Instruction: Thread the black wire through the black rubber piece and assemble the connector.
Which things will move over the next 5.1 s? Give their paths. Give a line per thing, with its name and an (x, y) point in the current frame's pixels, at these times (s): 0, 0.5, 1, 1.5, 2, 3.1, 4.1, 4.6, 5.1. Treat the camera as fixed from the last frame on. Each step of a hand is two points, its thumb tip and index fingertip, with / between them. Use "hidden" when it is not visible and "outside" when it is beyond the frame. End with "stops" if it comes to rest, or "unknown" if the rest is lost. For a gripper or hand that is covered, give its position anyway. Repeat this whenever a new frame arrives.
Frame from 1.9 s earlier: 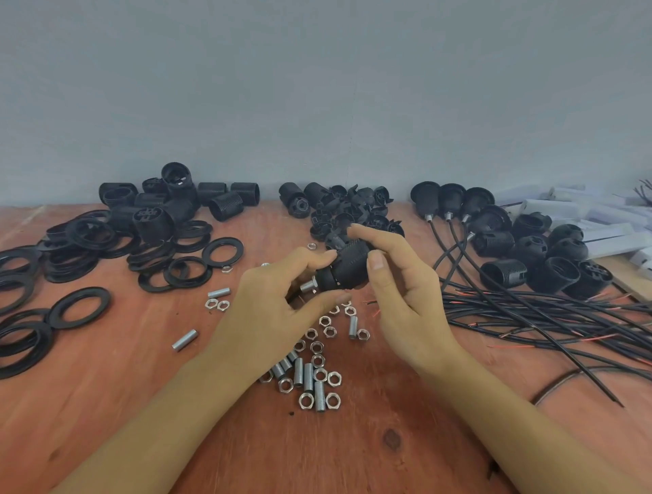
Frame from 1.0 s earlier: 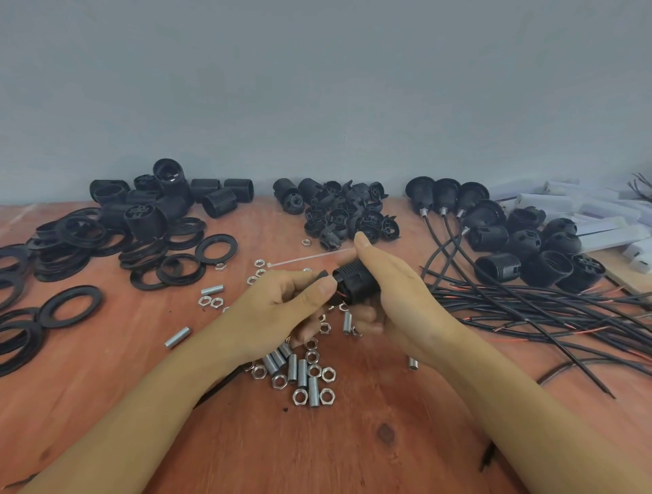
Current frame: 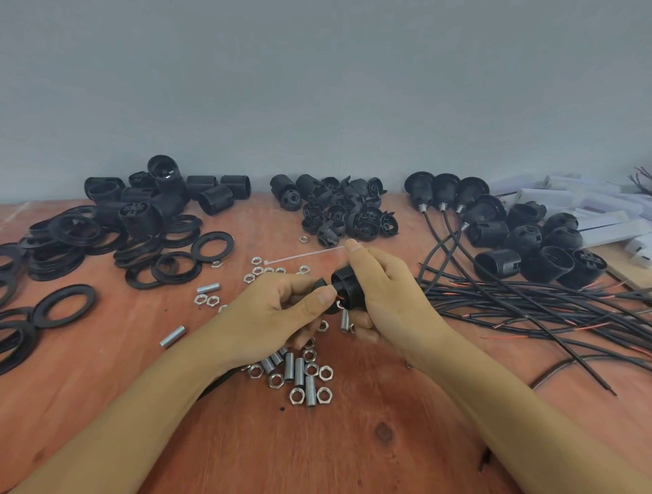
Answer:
black lamp socket with cord: (349, 286) (352, 287) (350, 290) (347, 282) (348, 274) (257, 207) (297, 248) (313, 276) (327, 255)
left hand: (334, 290)/(341, 313) (336, 290)/(338, 318) (338, 291)/(345, 316) (338, 293)/(345, 285) (340, 299)/(335, 247) (259, 229)/(246, 201) (298, 264)/(299, 235) (296, 268)/(307, 279) (313, 279)/(308, 234)
right hand: (345, 240)/(340, 273) (345, 241)/(355, 281) (344, 250)/(353, 284) (351, 243)/(337, 267) (361, 239)/(332, 246) (298, 273)/(297, 267) (339, 248)/(330, 230) (335, 301)/(327, 250) (380, 212)/(353, 275)

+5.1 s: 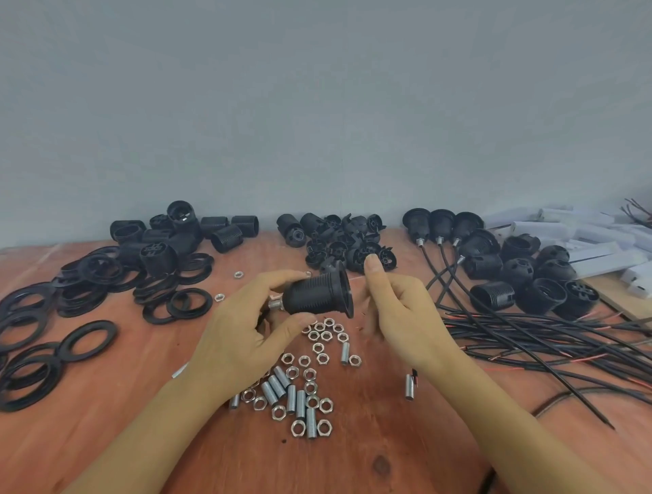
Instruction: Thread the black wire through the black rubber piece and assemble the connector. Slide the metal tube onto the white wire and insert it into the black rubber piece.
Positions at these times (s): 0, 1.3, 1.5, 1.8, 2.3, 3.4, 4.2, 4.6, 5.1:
black lamp socket with cord: (320, 294) (294, 293) (303, 293) (384, 255) (447, 193) (451, 237) stops
black pronged socket cap: hidden hidden hidden hidden hidden (338, 265) (328, 298) stops
threaded metal tube: (345, 352) (345, 352) (345, 352) (345, 352) (345, 352) (345, 352) (345, 343) (324, 312) (324, 308)
left hand: (312, 314)/(308, 273) (302, 305)/(293, 274) (314, 311)/(304, 274) (306, 305)/(312, 299) (288, 299)/(287, 304) (273, 302)/(274, 289) (284, 302)/(278, 306) (320, 311)/(324, 302) (315, 305)/(321, 291)
right hand: (370, 253)/(352, 308) (306, 317)/(315, 281) (328, 295)/(328, 281) (403, 237)/(371, 256) (447, 217)/(463, 191) (322, 258)/(327, 269) (328, 348)/(335, 343) (327, 313)/(326, 305) (331, 312)/(325, 304)

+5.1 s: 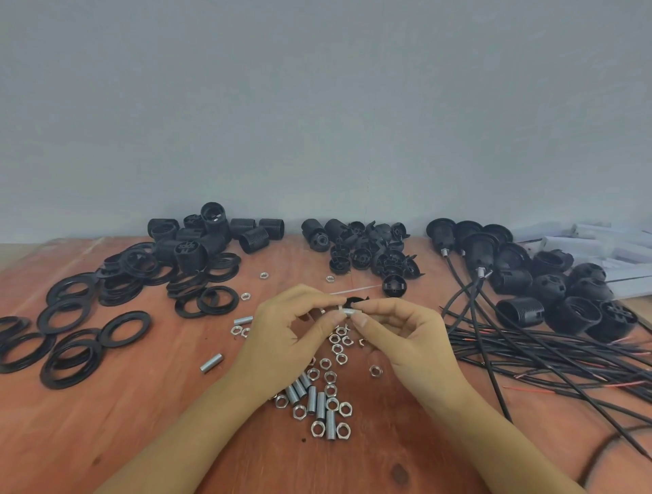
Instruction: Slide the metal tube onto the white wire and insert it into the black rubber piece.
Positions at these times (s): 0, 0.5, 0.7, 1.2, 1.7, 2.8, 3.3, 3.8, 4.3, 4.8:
metal hex nut: (340, 310) hidden hidden hidden hidden (346, 319) (347, 317) (347, 319) (344, 321) (344, 324)
left hand: (339, 310)/(345, 297) (339, 308)/(348, 306) (338, 307)/(349, 299) (339, 308)/(350, 311) (341, 305)/(349, 321) (349, 323)/(354, 304) (352, 324)/(353, 304) (354, 326)/(355, 306) (351, 328)/(352, 312) (350, 328)/(351, 314)
right hand: (355, 317)/(349, 309) (353, 320)/(347, 306) (356, 319)/(349, 303) (357, 316)/(348, 300) (357, 317)/(350, 303) (363, 307)/(358, 331) (361, 300)/(358, 332) (365, 303)/(356, 340) (357, 308)/(353, 339) (357, 308)/(352, 348)

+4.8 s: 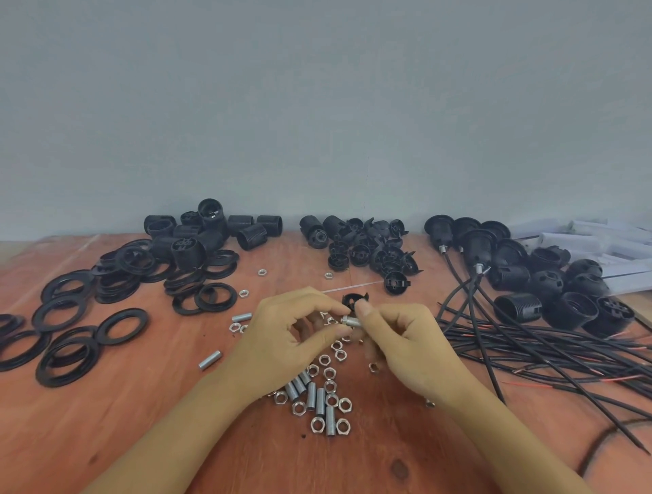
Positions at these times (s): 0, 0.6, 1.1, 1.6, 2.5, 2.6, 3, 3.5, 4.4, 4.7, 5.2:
black pronged socket cap: (354, 300) (354, 300) (354, 300) (354, 300) (352, 290) (357, 281) (357, 294) (353, 301) (354, 307) (354, 304) (373, 326)
threaded metal tube: (350, 321) (343, 319) (341, 318) (347, 320) (320, 289) (319, 284) (340, 295) (337, 304) (339, 309) (339, 305) (354, 322)
metal hex nut: (343, 320) (340, 319) (338, 317) (339, 318) (320, 287) (321, 283) (338, 296) (339, 304) (342, 309) (341, 305) (358, 321)
left hand: (350, 324)/(350, 310) (348, 324)/(351, 308) (348, 322)/(350, 307) (347, 322)/(348, 307) (323, 294)/(323, 282) (316, 289)/(325, 284) (333, 307)/(340, 291) (332, 306)/(339, 302) (334, 310)/(339, 308) (332, 307)/(338, 305) (347, 323)/(355, 311)
right hand: (357, 304)/(352, 344) (349, 309)/(342, 338) (349, 309)/(345, 333) (355, 305)/(350, 338) (353, 296)/(350, 292) (361, 287)/(358, 292) (364, 304)/(364, 291) (358, 318)/(360, 283) (353, 328)/(354, 289) (352, 324)/(355, 288) (381, 283)/(385, 349)

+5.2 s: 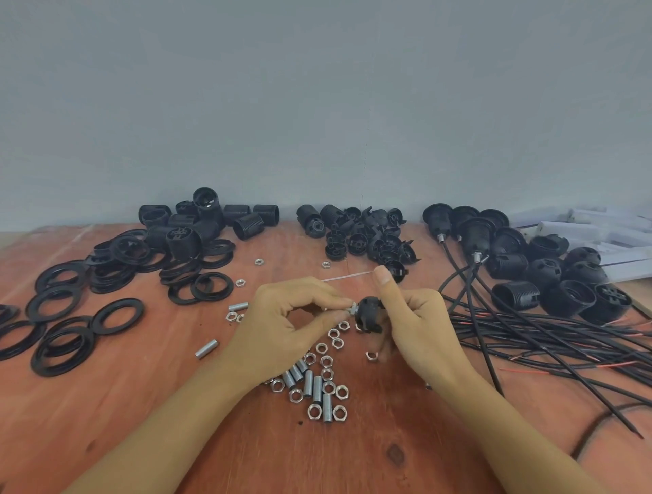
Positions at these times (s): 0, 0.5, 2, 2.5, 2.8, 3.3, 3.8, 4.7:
black pronged socket cap: (370, 314) (362, 294) (357, 300) (350, 299) (354, 294) (333, 275) (328, 276) (252, 231)
threaded metal tube: (350, 310) (343, 295) (340, 298) (336, 297) (337, 294) (317, 275) (313, 275) hidden
metal hex nut: (354, 309) (347, 294) (344, 298) (340, 297) (340, 294) (320, 275) (315, 275) hidden
black two-core wire: hidden hidden hidden hidden hidden (484, 327) (482, 318) (397, 312)
left hand: (343, 311)/(352, 299) (342, 300)/(346, 289) (339, 303)/(346, 288) (336, 301)/(342, 289) (333, 301)/(339, 288) (316, 278)/(320, 270) (310, 275)/(325, 268) (241, 240)/(252, 228)
right hand: (377, 270)/(382, 337) (371, 279)/(369, 268) (379, 270)/(365, 319) (353, 292)/(355, 315) (353, 294)/(347, 292) (400, 314)/(397, 311) (374, 300)/(370, 295) (378, 305)/(380, 304)

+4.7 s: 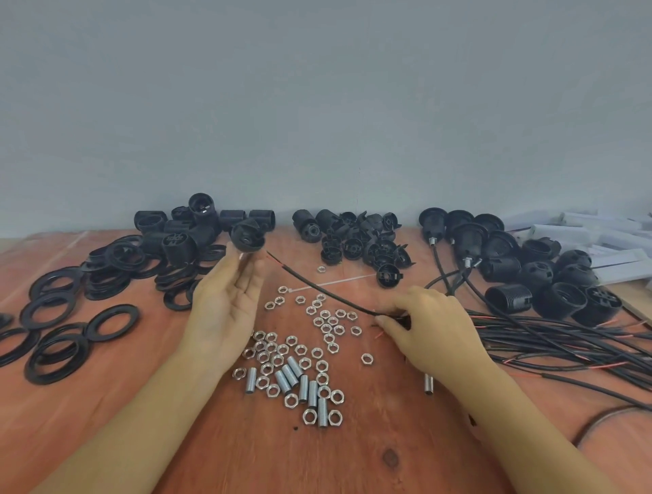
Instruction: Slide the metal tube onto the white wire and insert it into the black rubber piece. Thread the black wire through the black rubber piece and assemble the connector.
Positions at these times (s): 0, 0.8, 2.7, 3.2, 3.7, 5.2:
black pronged socket cap: (248, 236) (311, 260) (351, 327) (348, 322) (345, 315) (320, 334)
black two-core wire: (392, 316) (401, 251) hidden hidden (373, 304) (242, 411)
left hand: (237, 246)/(248, 234) (296, 281)/(301, 267) (322, 334)/(340, 314) unknown
right hand: (373, 309)/(375, 308) (393, 260)/(379, 254) unknown

